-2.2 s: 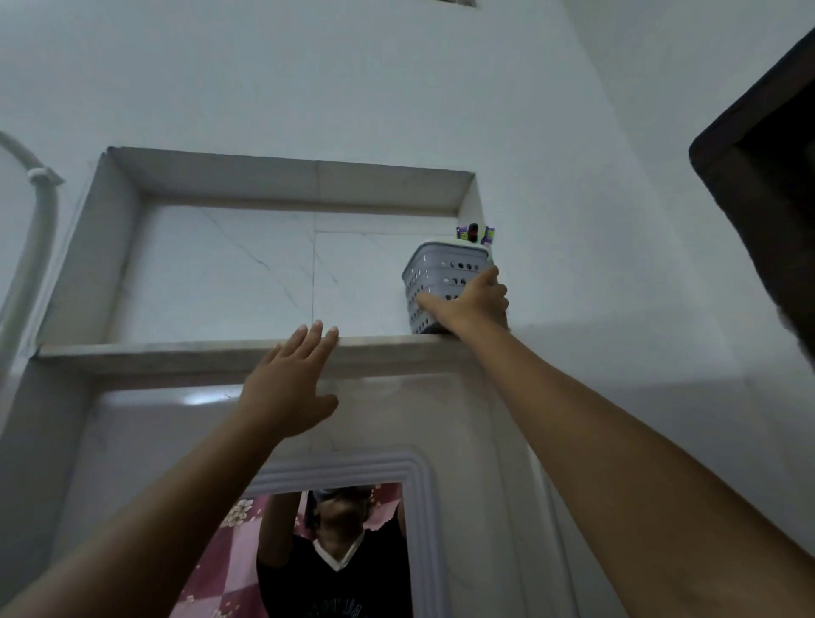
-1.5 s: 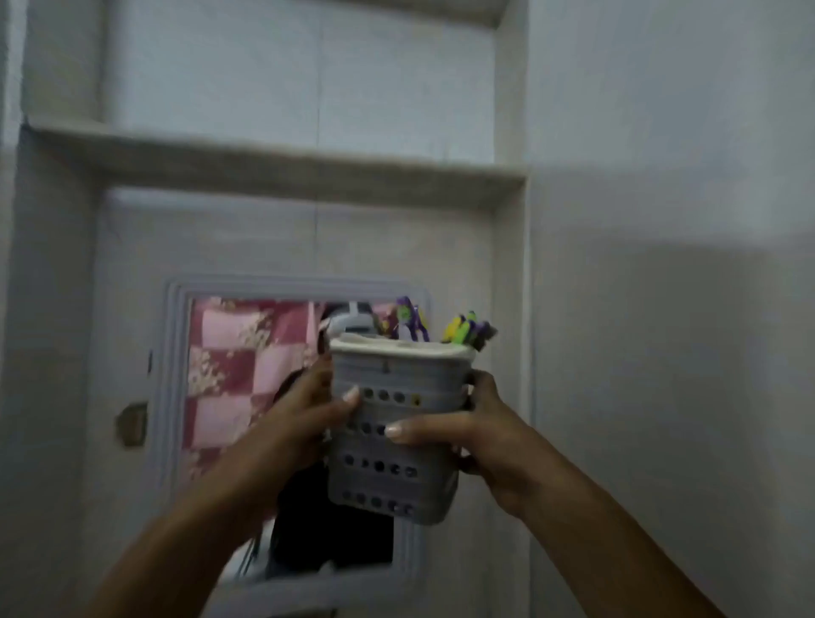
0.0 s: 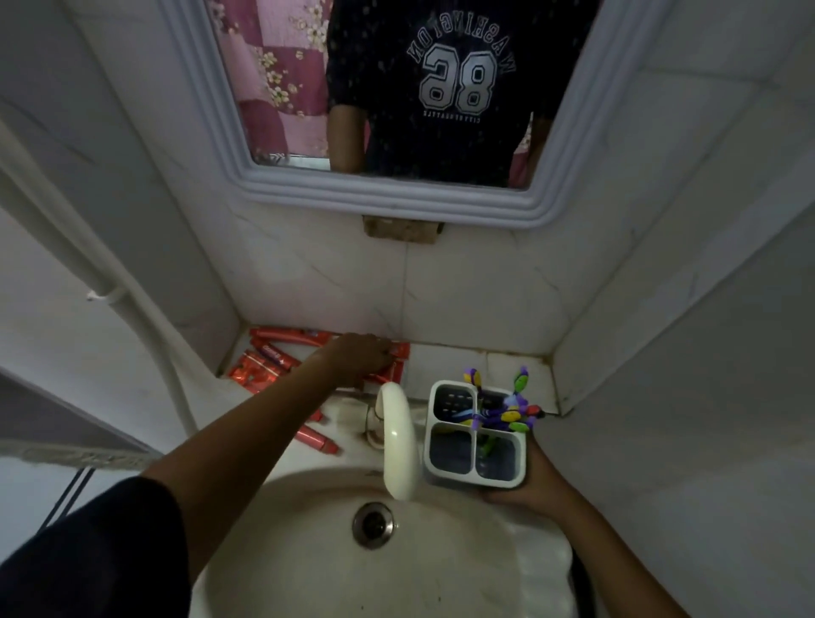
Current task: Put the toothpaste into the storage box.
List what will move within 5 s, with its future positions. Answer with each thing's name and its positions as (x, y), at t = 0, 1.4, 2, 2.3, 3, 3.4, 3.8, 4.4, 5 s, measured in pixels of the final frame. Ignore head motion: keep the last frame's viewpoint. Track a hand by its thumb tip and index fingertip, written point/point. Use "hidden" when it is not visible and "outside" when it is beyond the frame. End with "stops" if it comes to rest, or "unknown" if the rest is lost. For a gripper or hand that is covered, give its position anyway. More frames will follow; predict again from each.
wide red toothpaste tube: (386, 371) (449, 400) (445, 397) stops
small red toothpaste tube: (278, 354) (278, 354) (278, 354) (285, 366) (426, 362) (438, 447) (437, 447) (435, 452) (447, 456)
large red toothpaste tube: (265, 378) (265, 378) (265, 378) (265, 378) (265, 378) (265, 378) (268, 397) (367, 355) (436, 393)
left hand: (365, 379)/(388, 357) (446, 392)/(486, 358) (331, 356)/(341, 341) (318, 373)/(309, 378) (436, 346)/(441, 326) (406, 326)/(416, 313) (291, 402)/(294, 384) (388, 336)/(399, 314) (458, 371)/(478, 361)
right hand: (485, 500)/(493, 427) (472, 494)/(495, 412) (463, 487)/(489, 416) (464, 492)/(485, 419) (465, 491)/(490, 415) (464, 493)/(487, 412) stops

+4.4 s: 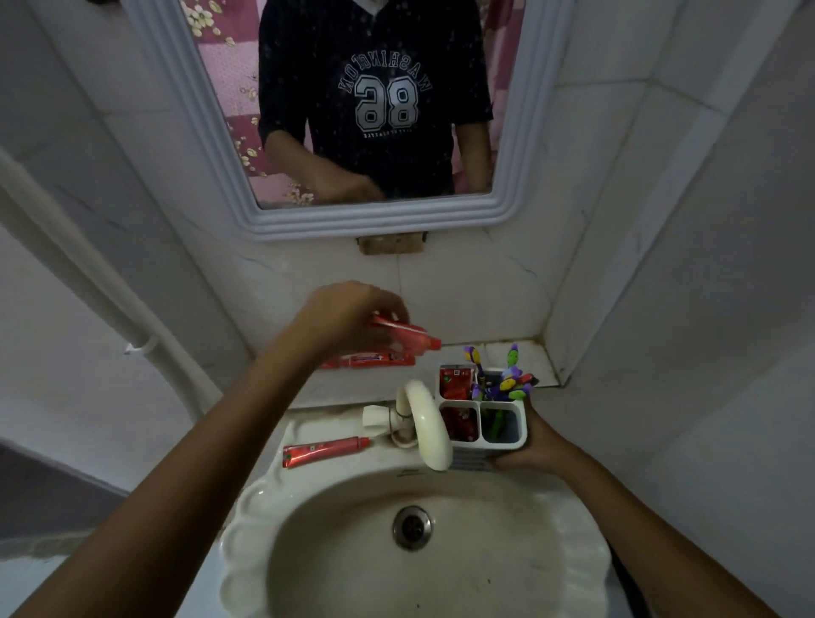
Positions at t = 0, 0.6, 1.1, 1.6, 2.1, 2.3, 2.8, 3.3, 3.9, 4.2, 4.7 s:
small red toothpaste tube: (460, 424) (477, 426) hidden hidden hidden hidden hidden hidden hidden hidden hidden
large red toothpaste tube: (395, 334) (456, 354) (464, 419) (466, 421) (467, 424) (469, 423) (471, 422) (466, 417) (463, 416) (465, 415) (470, 419)
slim red toothpaste tube: (326, 450) (326, 450) (326, 450) (339, 448) (361, 354) (437, 375) hidden hidden hidden hidden hidden
slim red toothpaste tube: (299, 363) (299, 363) (299, 363) (299, 363) (299, 363) (299, 363) (299, 363) (303, 363) (313, 355) (388, 314) (450, 362)
left hand: (399, 332)/(405, 313) (464, 351)/(479, 341) (480, 350)/(484, 329) (341, 461)/(333, 438) (353, 355)/(353, 346) (439, 369)/(434, 351) (460, 383)/(466, 356) (320, 385)/(320, 350) (322, 365)/(321, 344) (391, 298)/(378, 289) (455, 347)/(437, 342)
right hand: (489, 465)/(497, 392) (491, 466)/(506, 392) (502, 467)/(504, 391) (494, 465)/(499, 394) (498, 470)/(501, 393) (500, 468)/(503, 389) (500, 466)/(507, 385) (485, 471)/(499, 393) (488, 467)/(503, 398) (487, 466)/(498, 391) (493, 464)/(513, 384)

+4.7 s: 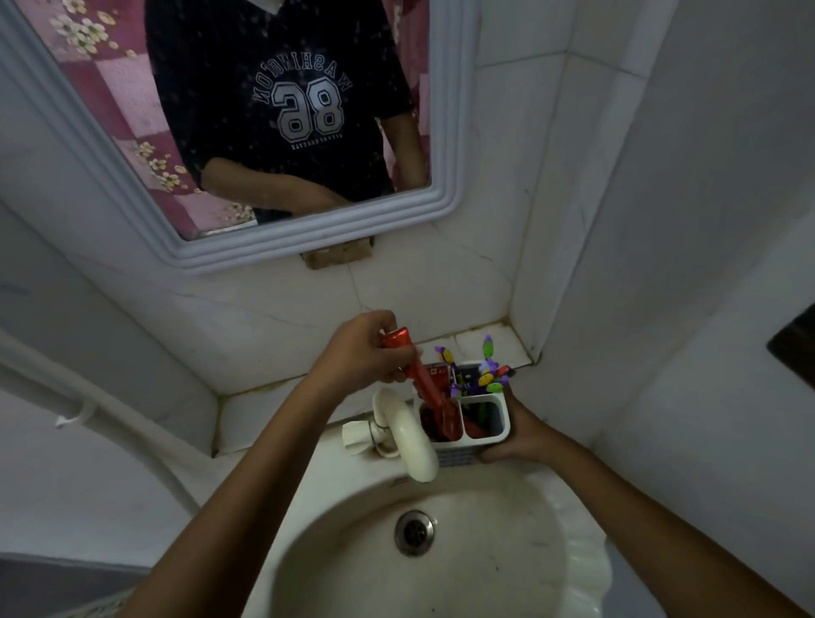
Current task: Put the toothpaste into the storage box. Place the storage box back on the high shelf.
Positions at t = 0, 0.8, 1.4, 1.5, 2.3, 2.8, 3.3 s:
gray perforated storage box: (465, 414) (461, 413) (458, 415) (458, 414) (503, 400) hidden hidden
large red toothpaste tube: (450, 420) (447, 419) (445, 421) (443, 420) (477, 372) hidden hidden
slim red toothpaste tube: (418, 370) (428, 414) (428, 413) (427, 413) hidden hidden hidden
slim red toothpaste tube: (352, 371) (356, 369) (342, 376) (346, 351) hidden hidden hidden
left hand: (422, 351)/(403, 349) (350, 346)/(355, 341) (351, 389)/(342, 374) (359, 367)/(349, 343) (520, 318)/(497, 293) unknown
right hand: (481, 456)/(487, 372) (480, 457)/(487, 372) (476, 460)/(487, 375) (475, 460)/(485, 373) (510, 446)/(541, 342) unknown

